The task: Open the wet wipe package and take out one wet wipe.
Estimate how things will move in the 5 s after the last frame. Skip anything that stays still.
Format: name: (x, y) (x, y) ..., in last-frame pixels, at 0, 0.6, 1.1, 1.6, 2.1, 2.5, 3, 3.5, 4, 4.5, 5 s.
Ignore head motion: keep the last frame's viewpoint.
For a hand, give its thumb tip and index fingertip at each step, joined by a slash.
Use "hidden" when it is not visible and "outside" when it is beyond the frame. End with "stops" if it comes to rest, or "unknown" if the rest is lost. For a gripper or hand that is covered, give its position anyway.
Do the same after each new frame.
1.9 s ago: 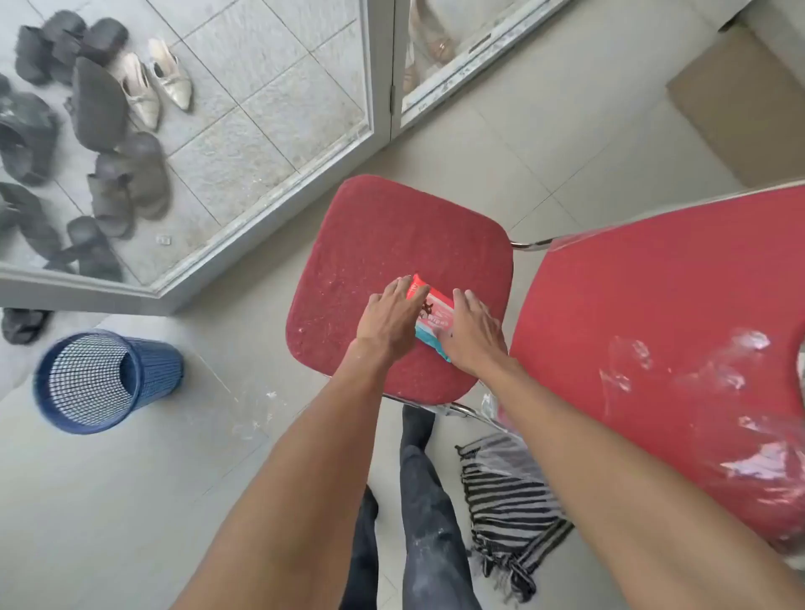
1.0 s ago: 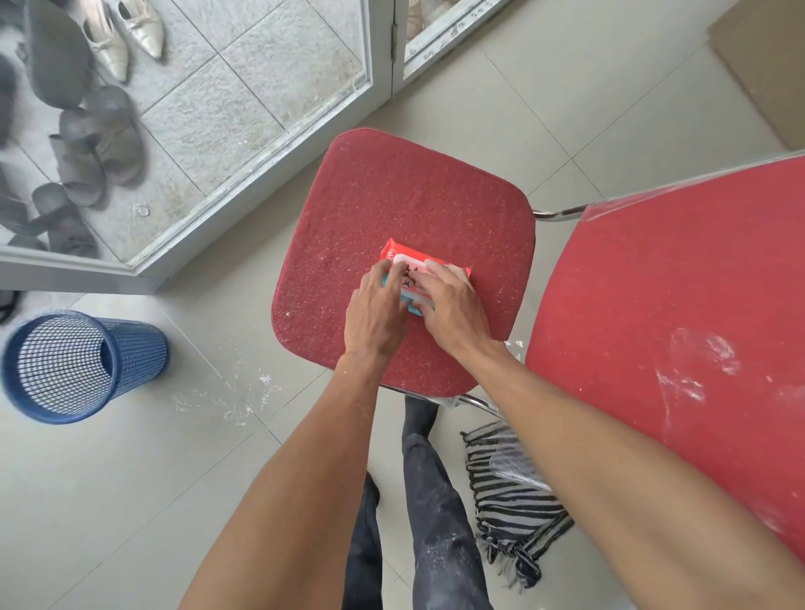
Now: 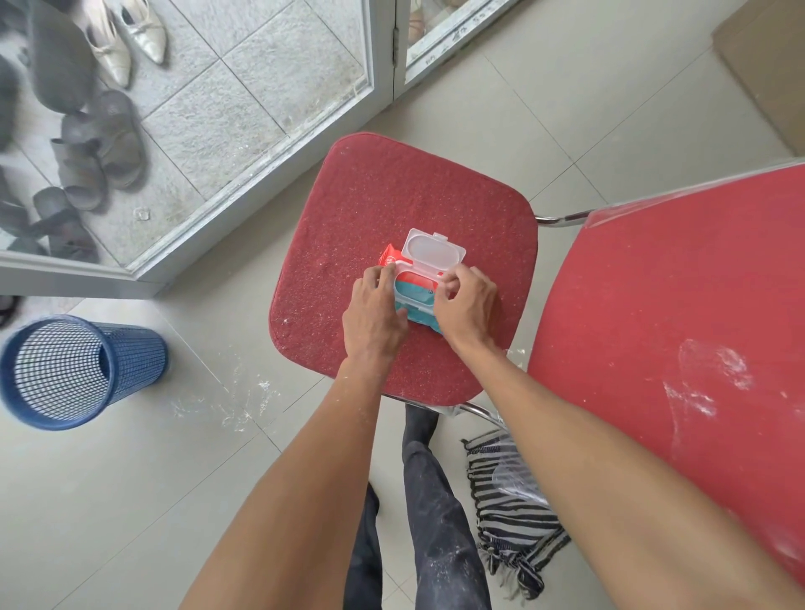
red and teal wet wipe package: (420, 291) (424, 284) (422, 285) (422, 286) (421, 284) (423, 291) (420, 290) (417, 288) (416, 288) (409, 299) (412, 332)
white wet wipe: hidden hidden hidden hidden (425, 275) (479, 259) (446, 239) (425, 289) (421, 292) (411, 276) (305, 51)
left hand: (404, 309)/(392, 266) (420, 302)/(395, 268) (401, 283)/(394, 269) (395, 285)/(391, 286) (409, 298)/(398, 272) (410, 322)/(416, 286) (396, 313)/(403, 304) (392, 342)/(412, 298) (396, 339)/(413, 293) (383, 320)/(393, 271) (274, 156)/(279, 52)
right hand: (444, 290)/(444, 286) (426, 306)/(413, 298) (421, 288)/(422, 282) (419, 284)/(421, 285) (444, 282)/(438, 283) (504, 278)/(504, 274) (476, 256)/(470, 258) (450, 298)/(448, 296) (442, 303)/(442, 304) (440, 283)/(437, 287) (377, 51)/(377, 65)

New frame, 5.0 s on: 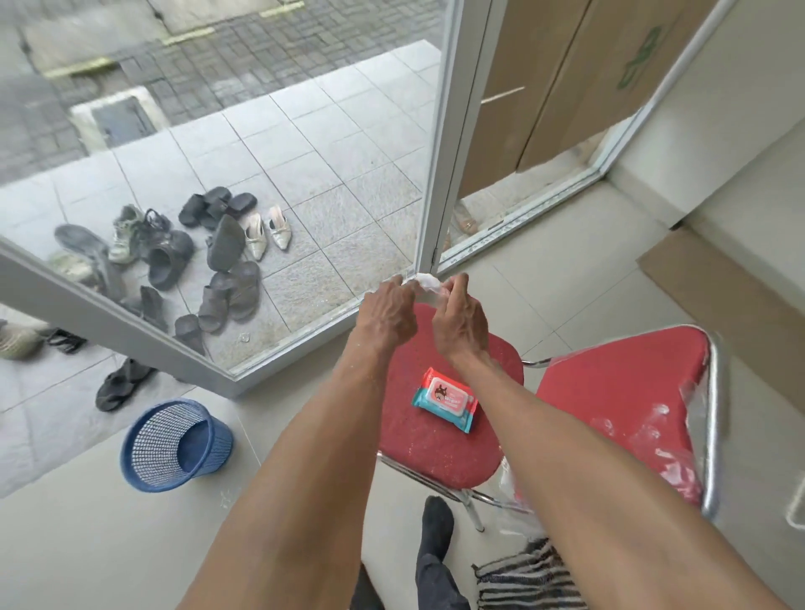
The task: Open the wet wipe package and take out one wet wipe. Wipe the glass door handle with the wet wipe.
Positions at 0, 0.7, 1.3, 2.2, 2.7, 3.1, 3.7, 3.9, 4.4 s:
white wet wipe: (426, 285) outside hidden hidden hidden hidden hidden hidden hidden
left hand: (408, 313)/(413, 282) outside unknown
right hand: (451, 290)/(449, 292) outside unknown

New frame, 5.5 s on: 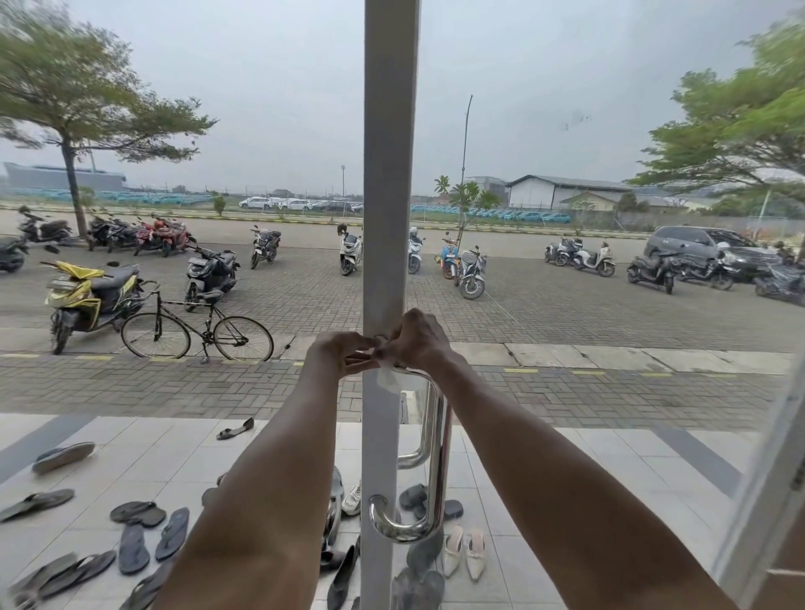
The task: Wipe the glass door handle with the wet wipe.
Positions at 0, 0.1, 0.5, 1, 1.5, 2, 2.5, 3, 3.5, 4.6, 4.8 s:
white wet wipe: (391, 369) (388, 368) (393, 372) (386, 363) (393, 370) (384, 375) (393, 381) (383, 379) (397, 379) (404, 395) (420, 395)
left hand: (384, 352)/(379, 354) (382, 351)/(377, 352) (385, 348)/(379, 355) (388, 351)/(369, 350) (388, 347)/(374, 351) (384, 344)/(356, 340) (393, 360)/(369, 358) (389, 345)/(362, 349) (406, 351)/(373, 352) (373, 361)/(392, 352) (370, 365)/(393, 354)
right hand: (371, 355)/(390, 354) (370, 354)/(383, 350) (374, 358)/(385, 359) (370, 357)/(386, 351) (379, 354)/(394, 360) (376, 356)/(394, 357) (380, 356)/(398, 365) (379, 356)/(397, 357) (381, 354)/(397, 365) (400, 372)/(402, 364) (413, 376)/(419, 362)

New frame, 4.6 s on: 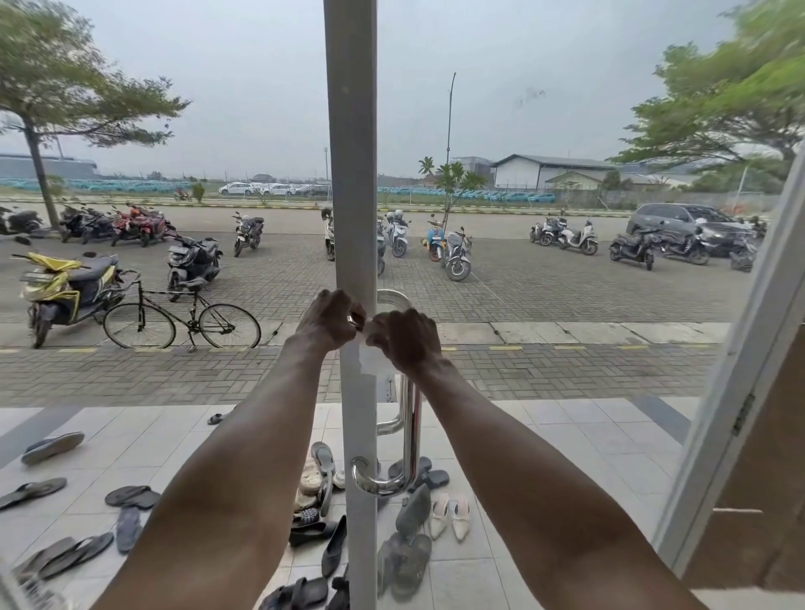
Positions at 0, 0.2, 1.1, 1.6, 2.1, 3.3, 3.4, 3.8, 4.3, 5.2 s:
white wet wipe: (376, 358) (391, 358) (388, 363) (393, 371) (384, 362) (396, 372) (395, 368) (395, 365) (396, 361) (396, 376)
left hand: (347, 330)/(365, 321) (344, 333)/(367, 323) (356, 335)/(367, 325) (355, 340)/(371, 328) (356, 344)/(370, 327) (363, 336)/(372, 326) stops
right hand: (371, 338)/(374, 331) (383, 341)/(389, 329) (385, 336)/(384, 334) (393, 341)/(397, 327) (385, 335)/(380, 327) (405, 349)/(415, 344) (403, 346)/(409, 341) (402, 347)/(408, 345) (402, 348)/(401, 346) (407, 357)/(412, 359)

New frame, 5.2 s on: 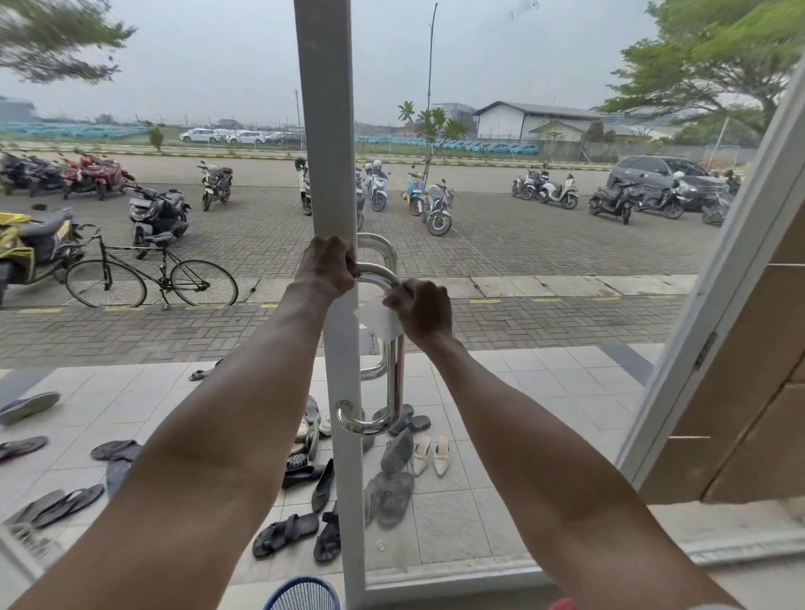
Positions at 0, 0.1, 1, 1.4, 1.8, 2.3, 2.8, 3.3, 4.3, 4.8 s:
white wet wipe: (379, 318) (378, 331) (375, 345) (372, 317) (373, 358) (372, 340) (376, 355) (376, 396) (374, 414) (375, 403)
right hand: (389, 299)/(395, 301) (390, 314)/(394, 317) (389, 330)/(391, 334) (387, 302)/(393, 307) (391, 346)/(388, 349) (389, 324)/(391, 331) (385, 343)/(392, 344) (389, 383)/(393, 384) (385, 408)/(392, 406) (384, 395)/(393, 392)

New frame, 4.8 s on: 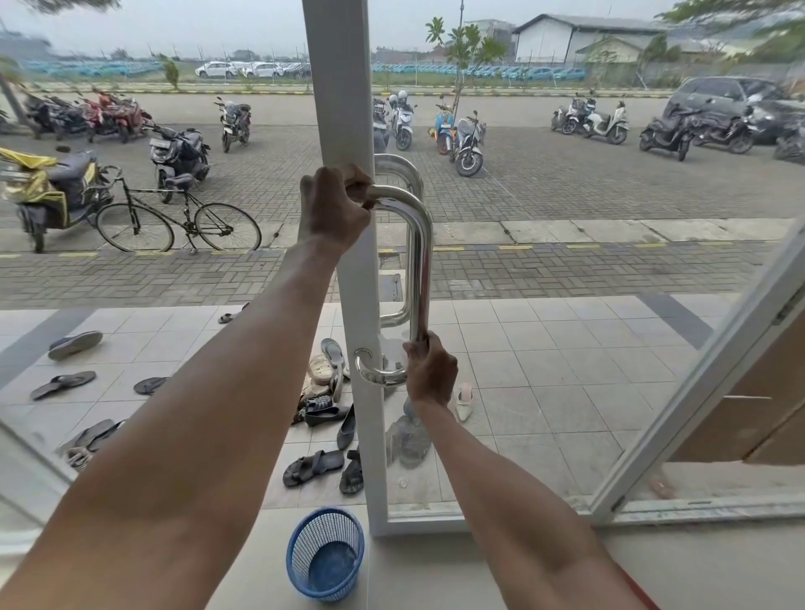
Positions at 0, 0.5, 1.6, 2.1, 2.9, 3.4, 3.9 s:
white wet wipe: (396, 352) (390, 370) (393, 246) (388, 234) (376, 197) (377, 201) (371, 197)
left hand: (369, 207)/(374, 188) (370, 206)/(372, 187) (366, 211)/(372, 188) (350, 209)/(368, 179) (365, 219)/(367, 220) (377, 213)/(362, 228) (390, 202)/(380, 205)
right hand: (406, 343)/(416, 341) (403, 369)/(414, 367) (404, 230)/(413, 231) (391, 216)/(399, 217) (361, 212)/(381, 188) (366, 203)/(385, 187) (381, 199)/(392, 186)

